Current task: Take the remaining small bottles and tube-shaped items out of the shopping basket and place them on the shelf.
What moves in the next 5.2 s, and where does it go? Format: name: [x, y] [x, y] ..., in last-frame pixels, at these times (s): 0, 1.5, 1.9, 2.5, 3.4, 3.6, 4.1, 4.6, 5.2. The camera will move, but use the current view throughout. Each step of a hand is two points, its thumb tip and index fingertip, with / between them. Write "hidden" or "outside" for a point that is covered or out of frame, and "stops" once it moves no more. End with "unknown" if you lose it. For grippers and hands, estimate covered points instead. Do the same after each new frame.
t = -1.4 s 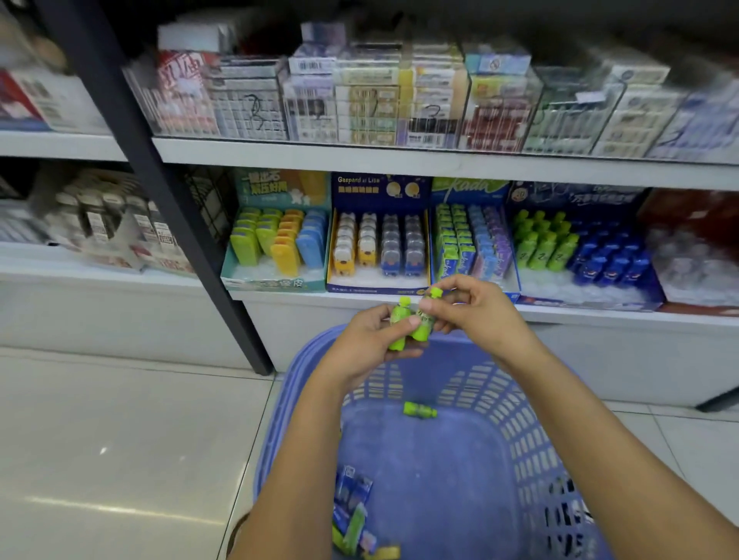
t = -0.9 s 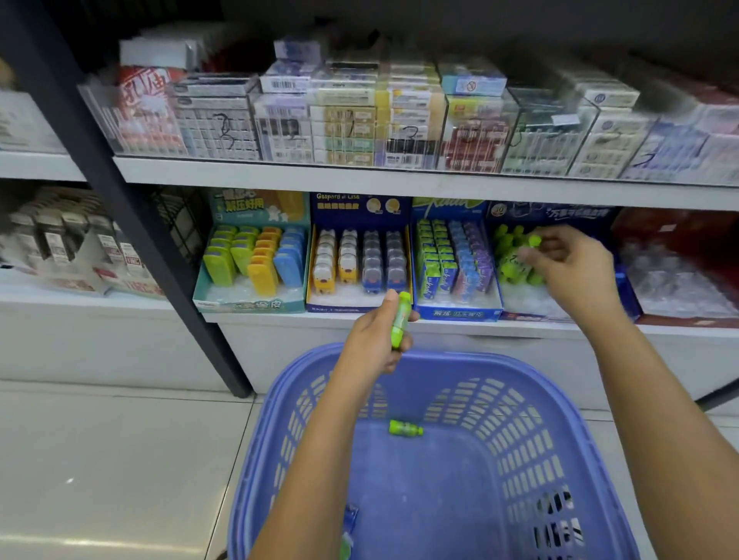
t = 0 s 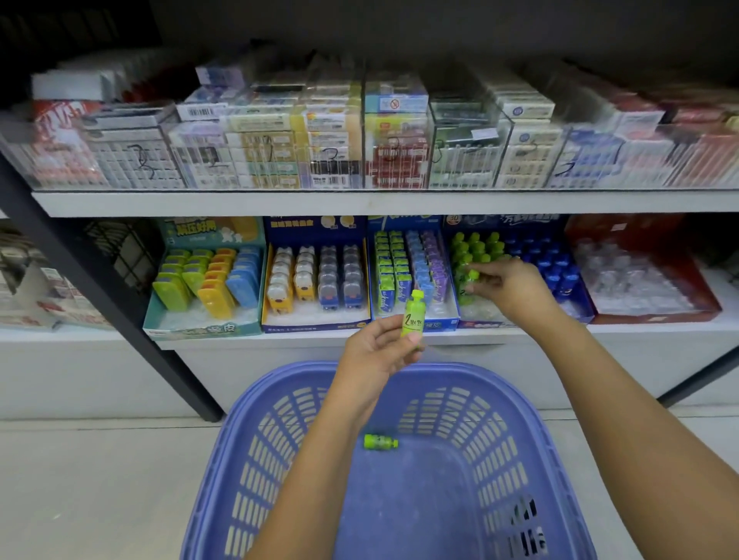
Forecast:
green mini soda bottle: [413, 315] [485, 286] stops
green mini soda bottle: [380, 442] [380, 442] [380, 442] [374, 445] [386, 430] [400, 413] [410, 353] [519, 276] [505, 287]
flat lime-green eraser case: outside outside outside outside outside [364, 467] [381, 362] [394, 352] [402, 350]
left hand: [417, 335]/[412, 320] [414, 332]/[416, 319] [308, 464]/[319, 452] outside/[292, 559] [309, 558]/outside [357, 462]/[360, 481] [379, 370]/[401, 366] [391, 357]/[410, 358] [403, 360]/[409, 361]
right hand: [466, 288]/[468, 265] [486, 289]/[498, 266] [368, 451]/[368, 427] [383, 451]/[377, 442] [390, 433]/[382, 423] [410, 424]/[393, 405] [410, 350]/[403, 333] [525, 273]/[519, 255] [509, 287]/[500, 269]

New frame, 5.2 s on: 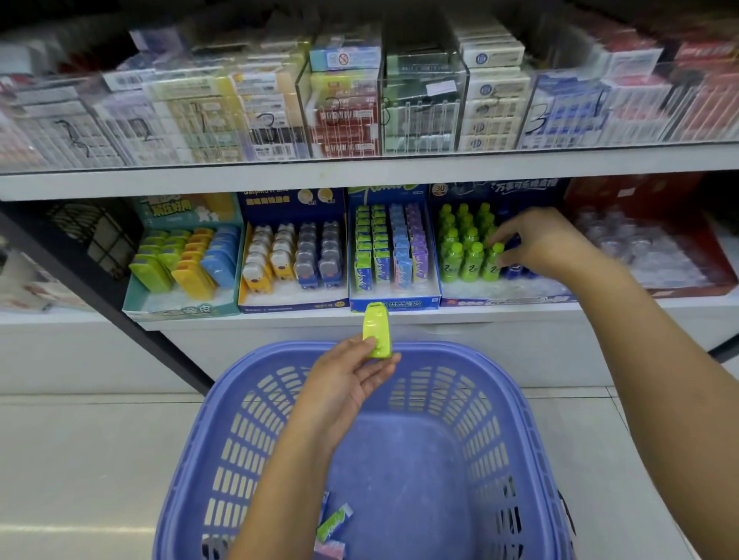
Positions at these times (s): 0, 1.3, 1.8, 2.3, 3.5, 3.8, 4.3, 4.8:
flat lime-green eraser case: [376, 330] [153, 261] [166, 272] [150, 282] [169, 275] stops
green and blue gum-style pack: [334, 522] [334, 522] [334, 522] [334, 522] [329, 529] [339, 508] [340, 389] [393, 259]
green and blue gum-style pack: [301, 506] [301, 506] [301, 506] [301, 506] [301, 519] [303, 523] [318, 395] [312, 302]
left hand: [376, 340]/[380, 342] [193, 305]/[181, 289] [196, 319]/[189, 288] [192, 317]/[186, 290] [300, 490]/[301, 479] [309, 500]/[303, 490] [323, 392]/[316, 400] [322, 310]/[323, 305]
right hand: [496, 262]/[488, 242] [162, 262]/[157, 240] [181, 254]/[183, 251] [171, 253]/[163, 260] [334, 505]/[338, 503] [351, 507]/[349, 497] [338, 392]/[331, 386] [395, 251]/[399, 240]

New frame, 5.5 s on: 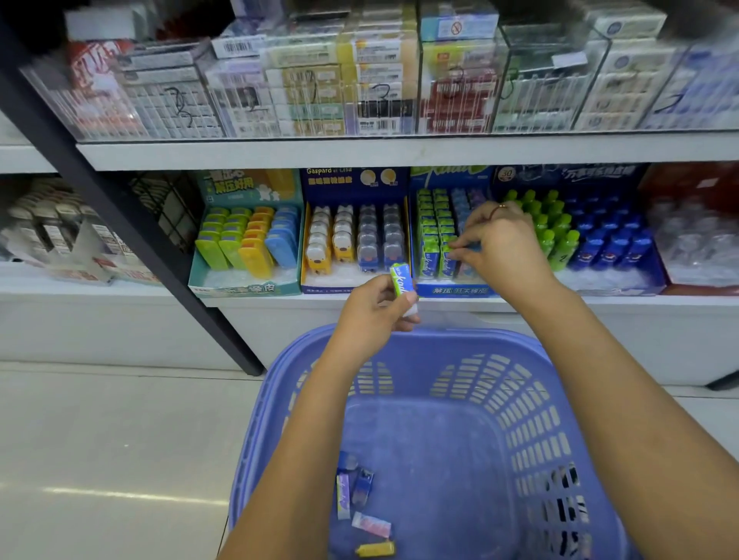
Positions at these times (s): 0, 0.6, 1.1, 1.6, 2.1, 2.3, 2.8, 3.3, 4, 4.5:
green and blue gum-style pack: [403, 288] [436, 259] [431, 267] [429, 266] [429, 266] [429, 266] [429, 266] [429, 266] hidden hidden
blue eraser with clear cap: [361, 486] [361, 486] [361, 486] [361, 486] [363, 478] [381, 462] [431, 419] [503, 290] [400, 268] [388, 269]
blue eraser with clear cap: [348, 461] [348, 461] [348, 461] [348, 461] [354, 455] [356, 452] [362, 448] [430, 328] [355, 295] [333, 294]
left hand: [411, 291]/[416, 287] [423, 309]/[421, 270] [420, 312]/[421, 272] [347, 407]/[353, 398] [345, 449]/[340, 445] [348, 450]/[342, 441] [365, 444]/[358, 442] [427, 298]/[454, 318] [352, 254]/[373, 287] [327, 261]/[356, 291]
right hand: [451, 251]/[454, 242] [435, 255]/[438, 244] [433, 261]/[437, 254] [385, 438]/[371, 421] [371, 471]/[367, 464] [382, 459]/[384, 471] [425, 419]/[425, 414] [504, 275]/[495, 265] [399, 258]/[403, 248] [383, 262]/[385, 254]

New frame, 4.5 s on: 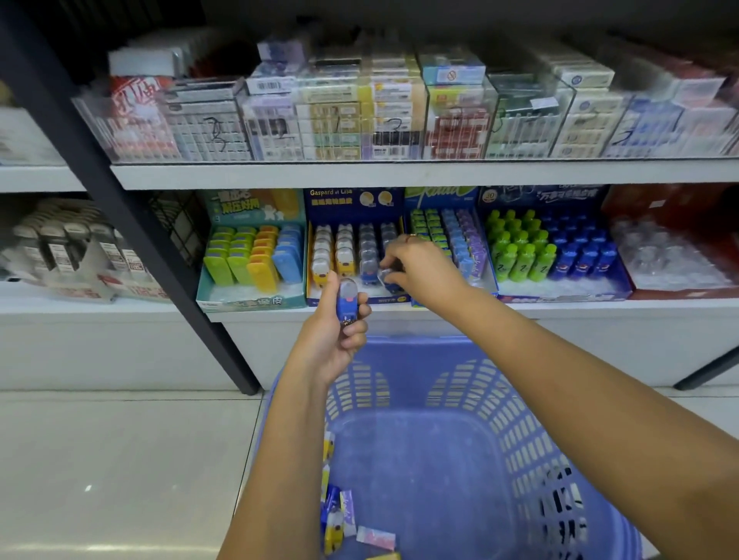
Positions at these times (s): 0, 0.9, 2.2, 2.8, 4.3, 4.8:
blue eraser with clear cap: [348, 300] [350, 305] [367, 271] [370, 282] stops
yellow eraser with white cap: [328, 445] [328, 445] [328, 445] [328, 445] hidden [400, 416]
purple and yellow gum-style pack: [324, 480] [324, 480] [324, 480] [324, 480] hidden [367, 447]
left hand: [336, 273]/[364, 300] [343, 286]/[359, 308] [358, 312]/[350, 284] [355, 312]/[351, 286] unknown
right hand: [385, 274]/[386, 267] [395, 273]/[399, 263] [372, 275]/[370, 257] [376, 270]/[377, 266] unknown

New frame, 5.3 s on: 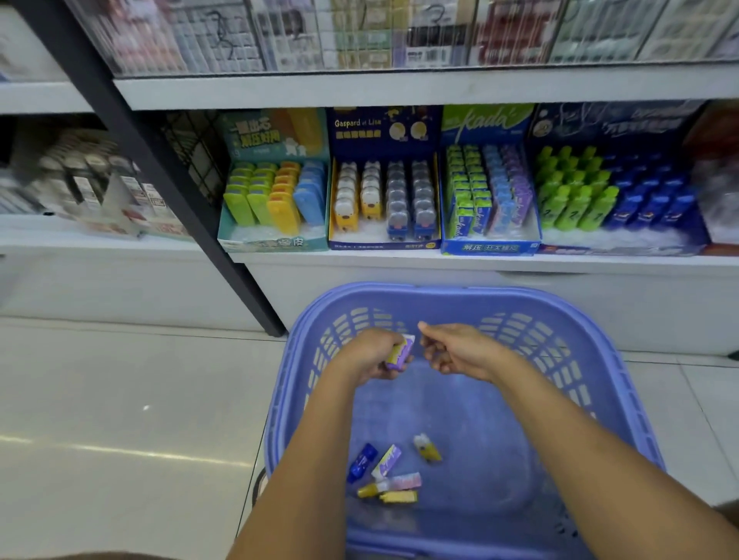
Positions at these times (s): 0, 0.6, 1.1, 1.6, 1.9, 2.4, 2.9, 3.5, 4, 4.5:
yellow eraser with white cap: [426, 448] [414, 450] [368, 295] [365, 208] [366, 209] [369, 214] stops
purple and yellow gum-style pack: [400, 352] [372, 369] [340, 292] [320, 259] [330, 260] [337, 251] [365, 235] [549, 196] [512, 218] [517, 218]
left hand: [400, 338]/[409, 348] [386, 353]/[382, 366] [341, 266]/[353, 292] [313, 252]/[322, 244] [323, 260]/[331, 248] [336, 245]/[339, 251] [362, 226]/[366, 230] [502, 269]/[492, 231] [495, 273]/[492, 226] [453, 282]/[461, 276]
right hand: [417, 324]/[423, 344] [416, 458]/[412, 436] [373, 294]/[366, 275] [378, 205]/[368, 195] [373, 207]/[370, 194] [382, 199]/[379, 188] [408, 254]/[390, 204] [574, 189]/[576, 175] [530, 205]/[525, 193] [490, 251]/[494, 237]

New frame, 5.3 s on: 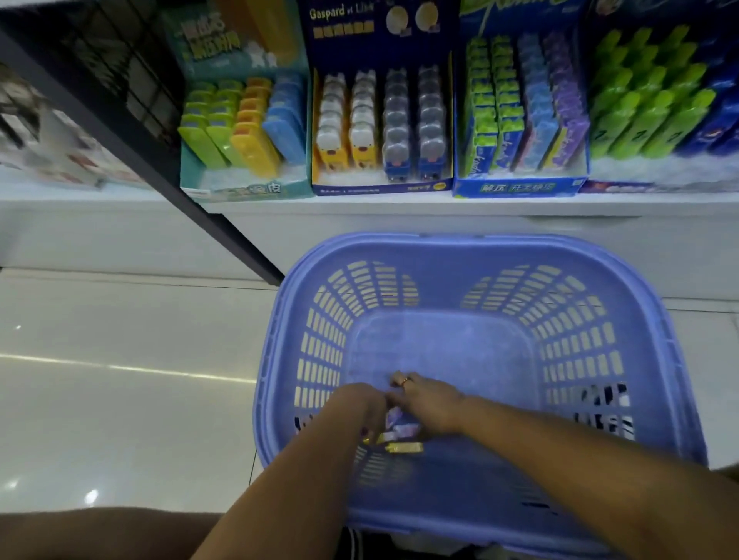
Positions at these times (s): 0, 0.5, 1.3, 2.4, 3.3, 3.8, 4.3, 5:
pink and blue gum-style pack: [406, 431] [417, 370] [553, 124] hidden [538, 152] stops
purple and yellow gum-style pack: [393, 417] [412, 358] [457, 201] [485, 173] [567, 155] stops
flat yellow eraser case: [404, 447] [404, 447] [404, 447] [404, 447] [404, 447] [404, 447] [410, 426] [456, 328]
left hand: [371, 438]/[367, 427] [416, 372]/[408, 375] [461, 208]/[472, 223] [483, 198]/[492, 171] [475, 217]/[481, 174] [357, 405]/[351, 396] [380, 386]/[374, 386] [374, 433]/[373, 414]
right hand: [405, 425]/[385, 398] [422, 377]/[412, 354] [554, 119]/[561, 109] [490, 160]/[489, 148] [569, 153]/[576, 132] [411, 444]/[401, 413] [408, 425]/[425, 420] [452, 304]/[445, 317]

